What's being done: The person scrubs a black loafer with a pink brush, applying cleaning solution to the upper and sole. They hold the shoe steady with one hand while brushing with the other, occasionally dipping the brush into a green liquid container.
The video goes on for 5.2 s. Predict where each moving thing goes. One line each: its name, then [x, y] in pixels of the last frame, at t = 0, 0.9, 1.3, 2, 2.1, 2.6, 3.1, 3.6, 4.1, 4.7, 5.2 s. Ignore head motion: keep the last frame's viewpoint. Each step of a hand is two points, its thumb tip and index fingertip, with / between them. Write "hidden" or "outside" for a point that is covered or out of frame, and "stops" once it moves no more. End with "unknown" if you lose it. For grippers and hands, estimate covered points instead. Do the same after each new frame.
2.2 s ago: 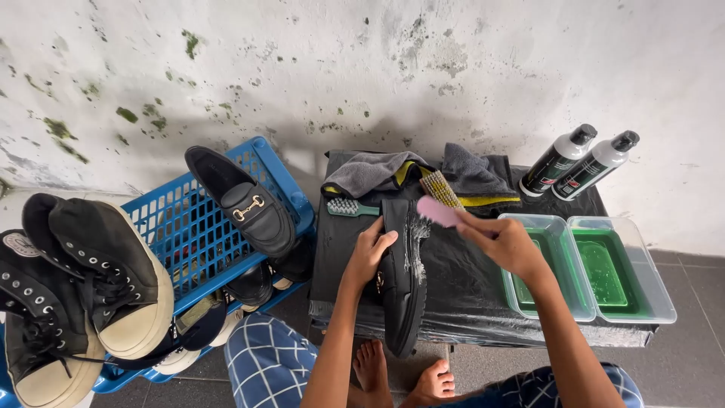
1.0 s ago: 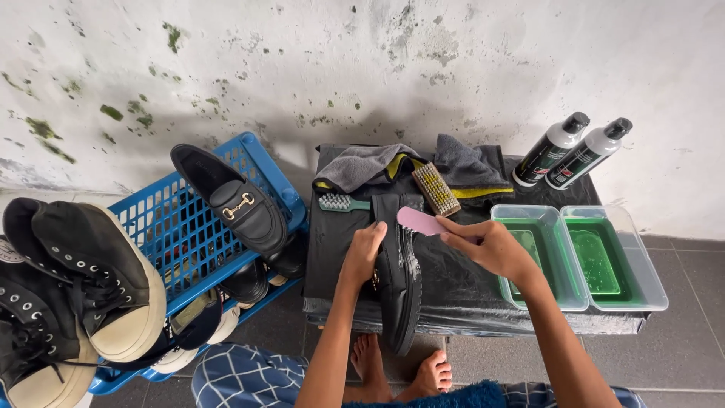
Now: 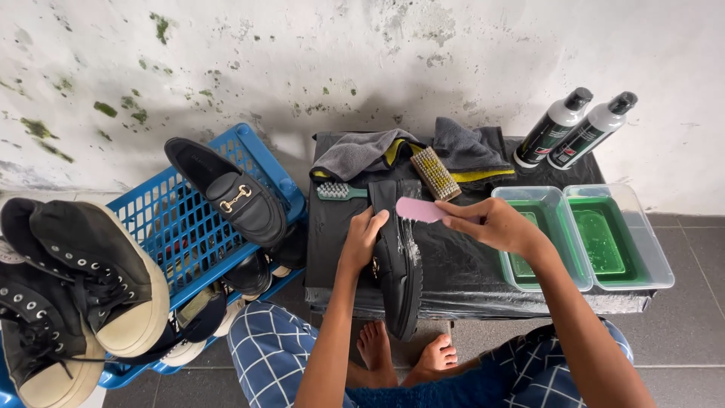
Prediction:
pink scrub brush: [433, 213] [427, 209] [429, 210] [430, 208] [434, 213] [433, 206] [433, 192] [431, 191] [419, 203] [414, 209] [415, 209]
right hand: [447, 224]/[440, 208] [441, 219]/[434, 208] [444, 217]/[436, 209] [440, 222]/[435, 206] [445, 226]/[438, 210] [444, 221]/[439, 203] [442, 208]/[438, 189] [440, 205]/[436, 188] [430, 211]/[424, 199] [416, 216]/[427, 231] [424, 222]/[421, 220]

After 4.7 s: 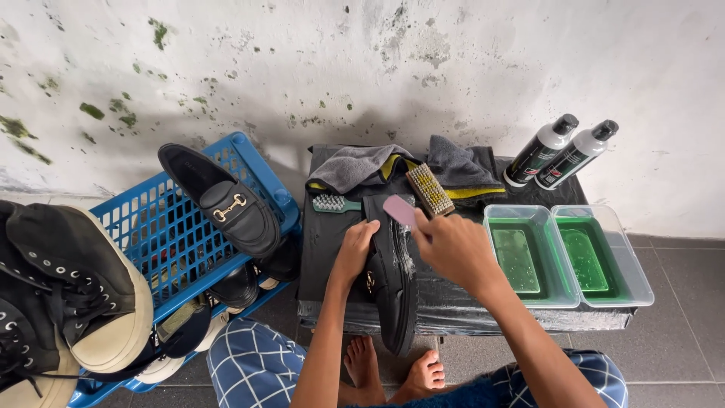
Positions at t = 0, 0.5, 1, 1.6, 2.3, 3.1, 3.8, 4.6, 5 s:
pink scrub brush: [413, 220] [415, 220] [420, 215] [418, 221] [422, 218] [425, 220] [425, 251] [425, 265] [429, 246]
left hand: [371, 224]/[382, 226] [373, 225]/[383, 230] [373, 227]/[382, 236] [373, 227]/[381, 239] [375, 225]/[382, 223] [378, 226]/[382, 242] [376, 224]/[382, 243] [373, 227]/[383, 235] [375, 228]/[383, 229]
right hand: [416, 226]/[426, 241] [424, 233]/[420, 231] [432, 227]/[424, 215] [428, 234]/[420, 227] [429, 235]/[423, 224] [433, 238]/[427, 232] [434, 263]/[430, 273] [442, 280]/[436, 285] [439, 261]/[427, 251]

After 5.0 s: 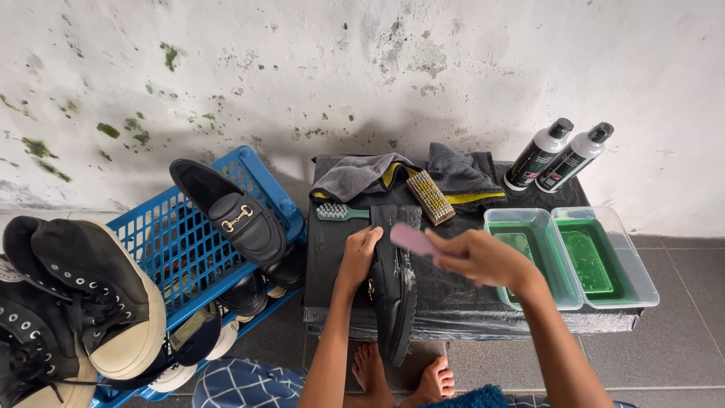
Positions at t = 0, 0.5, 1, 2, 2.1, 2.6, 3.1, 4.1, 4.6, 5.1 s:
pink scrub brush: [426, 245] [428, 247] [424, 262] [422, 224] [424, 244] [432, 217] [428, 244] [426, 215] [424, 214] [424, 209]
left hand: [376, 231]/[384, 232] [375, 232]/[386, 238] [376, 231]/[387, 239] [374, 228]/[379, 222] [373, 229]/[380, 224] [390, 238]/[393, 242] [390, 241]/[390, 243] [392, 243]/[387, 250] [392, 245]/[389, 247] [380, 242]/[383, 231]
right hand: [436, 259]/[425, 251] [444, 250]/[433, 246] [445, 265]/[431, 259] [434, 239]/[425, 226] [439, 255]/[429, 243] [441, 228]/[439, 214] [439, 262]/[432, 247] [432, 229]/[430, 216] [425, 232]/[422, 215] [426, 224]/[424, 209]

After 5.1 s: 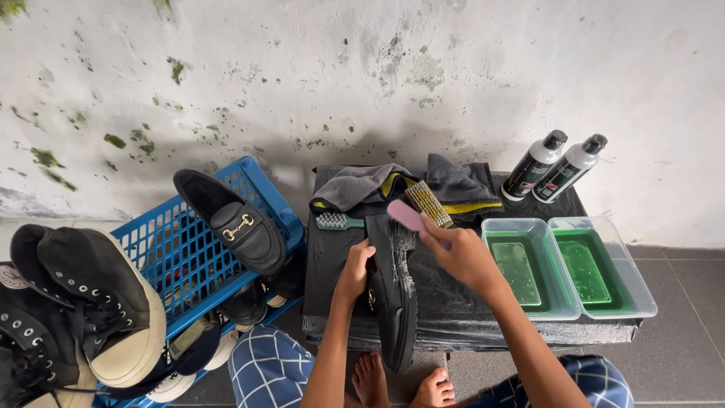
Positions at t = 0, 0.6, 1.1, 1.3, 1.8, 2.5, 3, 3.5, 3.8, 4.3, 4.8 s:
pink scrub brush: [418, 223] [414, 234] [416, 232] [424, 228] [417, 233] [429, 227] [422, 223] [420, 223] [419, 221] [430, 229] [421, 252]
left hand: [375, 254]/[378, 244] [369, 253]/[382, 238] [374, 244]/[380, 246] [374, 246]/[378, 253] [375, 241]/[378, 255] [369, 238]/[379, 249] [373, 238]/[380, 255] [374, 237]/[375, 257] [374, 236]/[375, 258] [374, 237]/[377, 253] [372, 237]/[373, 260]
right hand: [420, 239]/[419, 223] [422, 252]/[415, 235] [423, 247]/[418, 232] [431, 244]/[428, 228] [429, 245]/[418, 231] [438, 236]/[434, 223] [426, 235]/[422, 223] [424, 236]/[418, 229] [428, 230]/[423, 217] [441, 246]/[433, 230] [432, 262]/[423, 244]

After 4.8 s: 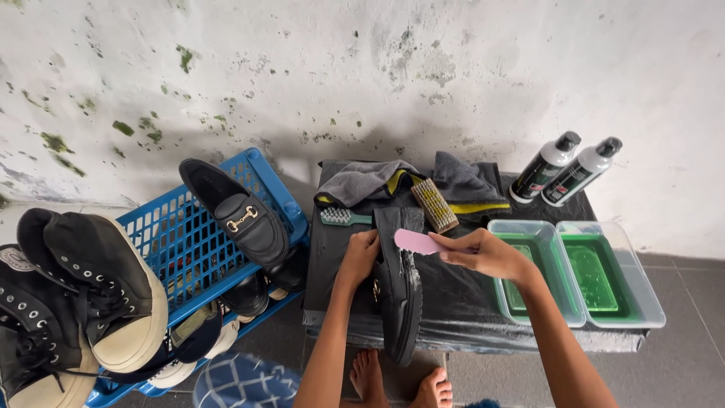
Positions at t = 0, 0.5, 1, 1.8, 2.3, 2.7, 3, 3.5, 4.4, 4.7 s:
pink scrub brush: [431, 246] [441, 222] [443, 218] [441, 229] [434, 234] [428, 243] [425, 222] [419, 234] [414, 223] [413, 231]
left hand: [382, 230]/[382, 252] [377, 228]/[383, 247] [377, 230]/[386, 231] [379, 229]/[389, 238] [379, 230]/[389, 241] [378, 229]/[389, 242] [379, 228]/[389, 242] [378, 230]/[383, 253] [383, 231]/[382, 256] [381, 232]/[378, 260]
right hand: [442, 256]/[433, 238] [452, 238]/[444, 220] [451, 233]/[449, 216] [447, 240]/[447, 228] [437, 245]/[440, 237] [431, 252]/[429, 241] [428, 229]/[429, 218] [424, 246]/[426, 247] [416, 222]/[426, 252] [414, 248]/[419, 248]

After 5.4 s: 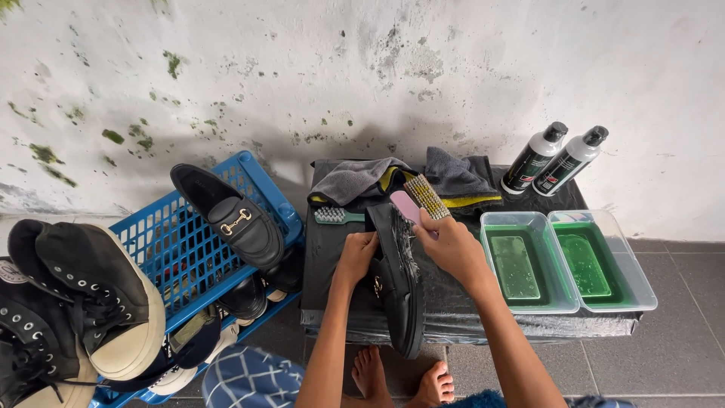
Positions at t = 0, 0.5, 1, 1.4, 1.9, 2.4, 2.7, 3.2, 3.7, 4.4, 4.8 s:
pink scrub brush: [415, 215] [421, 225] [423, 232] [419, 233] [422, 230] [423, 231] [424, 225] [427, 239] [427, 236] [426, 215] [424, 226]
right hand: [419, 228]/[419, 219] [419, 241]/[423, 230] [426, 250]/[429, 237] [425, 251]/[425, 236] [431, 247]/[427, 233] [430, 251]/[428, 234] [431, 248]/[427, 225] [437, 264]/[433, 244] [432, 259]/[434, 239] [428, 233]/[429, 220] [430, 249]/[430, 232]

